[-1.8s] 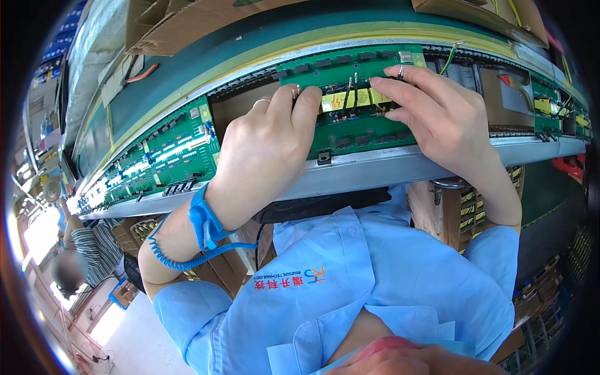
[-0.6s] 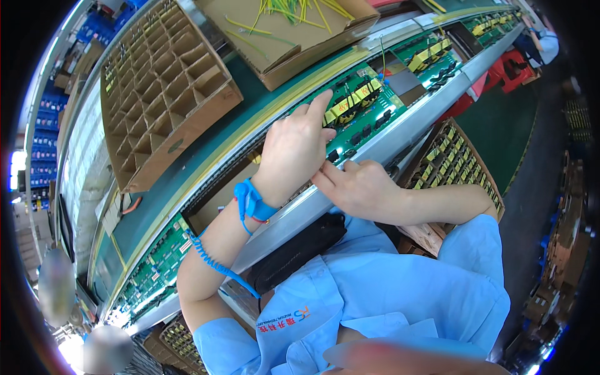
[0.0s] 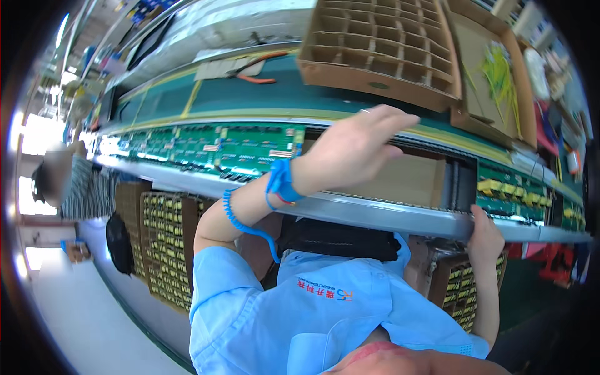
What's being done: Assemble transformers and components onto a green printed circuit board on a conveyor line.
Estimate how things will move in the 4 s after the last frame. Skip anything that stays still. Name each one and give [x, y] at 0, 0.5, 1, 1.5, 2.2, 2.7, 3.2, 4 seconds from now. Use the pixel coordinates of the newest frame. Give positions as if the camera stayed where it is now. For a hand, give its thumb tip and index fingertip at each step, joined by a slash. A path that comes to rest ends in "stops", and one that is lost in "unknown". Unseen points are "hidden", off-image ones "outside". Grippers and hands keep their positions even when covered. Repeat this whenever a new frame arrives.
green circuit board: [262, 152] [261, 153] [283, 156] [368, 164] stops
yellow transformer: hidden hidden hidden hidden hidden outside [287, 17] [284, 67]
yellow transformer: hidden hidden hidden hidden hidden outside [505, 83] [503, 89]
left hand: [394, 152]/[415, 120] [239, 151]/[233, 134] [274, 170]/[257, 139] [371, 143]/[376, 115] outside outside [270, 4]/[262, 9] [289, 86]/[286, 74]
right hand: [479, 226]/[476, 207] [507, 226]/[504, 205] [523, 223]/[523, 207] [493, 95]/[491, 86] outside outside [515, 69]/[516, 65] [503, 89]/[504, 73]

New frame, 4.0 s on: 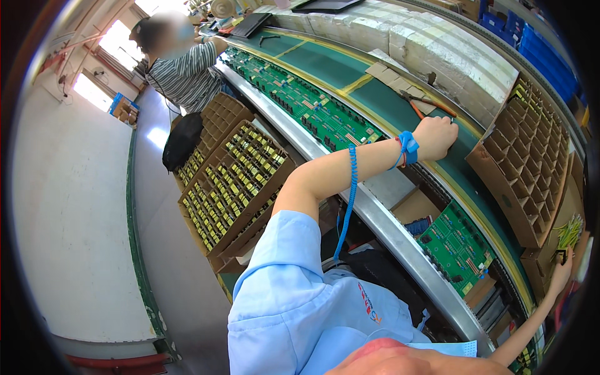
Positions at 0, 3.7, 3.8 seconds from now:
yellow transformer: [450, 127] [442, 240] [444, 241]
yellow transformer: [562, 257] [484, 266] [483, 266]
left hand: [443, 144]/[447, 133] [444, 248]/[470, 243] [446, 249]/[473, 244]
right hand: [562, 256]/[570, 245] [492, 272]/[502, 251] [489, 273]/[499, 252]

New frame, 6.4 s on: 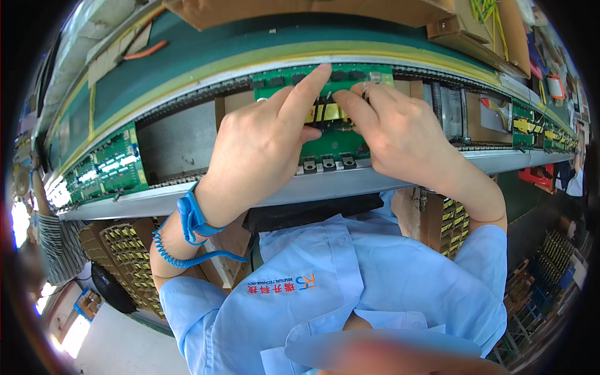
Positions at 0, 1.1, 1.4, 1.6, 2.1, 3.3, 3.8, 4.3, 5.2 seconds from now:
yellow transformer: hidden hidden hidden outside [116, 45] [228, 113] [243, 119] [276, 122] [292, 120]
yellow-green wire with ring terminal: hidden hidden [490, 0] [501, 33] [411, 76] [379, 64] stops
right hand: [362, 125]/[350, 100] [455, 2]/outside outside [470, 40]/[467, 32] [398, 96]/[401, 91] [355, 139]/[342, 97] [356, 138]/[348, 107] [359, 138]/[346, 104] [388, 135]/[385, 99]

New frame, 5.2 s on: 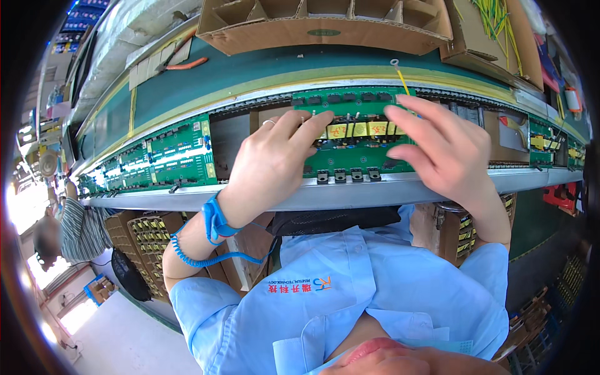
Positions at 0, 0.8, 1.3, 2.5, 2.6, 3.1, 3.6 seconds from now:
green circuit board: [354, 133] [533, 141] stops
green circuit board: [180, 153] [180, 153] [183, 155] [339, 129] stops
yellow transformer: [317, 132] [472, 129] [472, 129] hidden hidden hidden hidden
left hand: [304, 150]/[329, 114] [361, 149]/[388, 110] [176, 157]/[154, 147] unknown
right hand: [402, 149]/[397, 115] [466, 168]/[458, 154] [489, 159]/[483, 148] unknown

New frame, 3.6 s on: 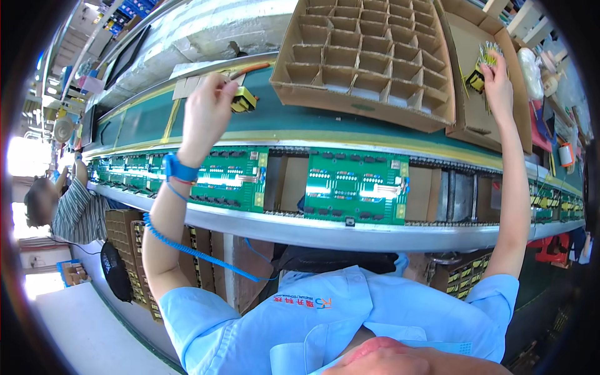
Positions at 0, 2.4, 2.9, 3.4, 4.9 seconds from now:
yellow transformer: [243, 99] [351, 184] [353, 185] [357, 184] hidden
yellow transformer: [478, 79] hidden hidden hidden [421, 186]
left hand: [234, 82]/[227, 86] [334, 192]/[356, 173] [336, 194]/[357, 175] [340, 194]/[361, 174] [382, 201]/[414, 161]

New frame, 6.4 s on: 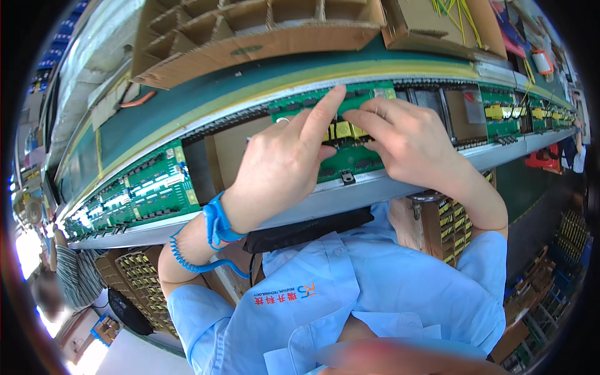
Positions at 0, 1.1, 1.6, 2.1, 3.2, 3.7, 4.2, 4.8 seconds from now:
yellow transformer: [339, 130] [327, 135] stops
yellow transformer: hidden hidden hidden hidden hidden hidden [123, 118] [258, 140]
left hand: [316, 152]/[338, 92] outside outside unknown
right hand: [375, 140]/[356, 118] [421, 31]/[429, 26] [409, 25]/[408, 26] [399, 21]/[404, 24] [414, 12]/[418, 12] [413, 9]/[417, 11] [434, 7]/[432, 6] [421, 13]/[418, 4]

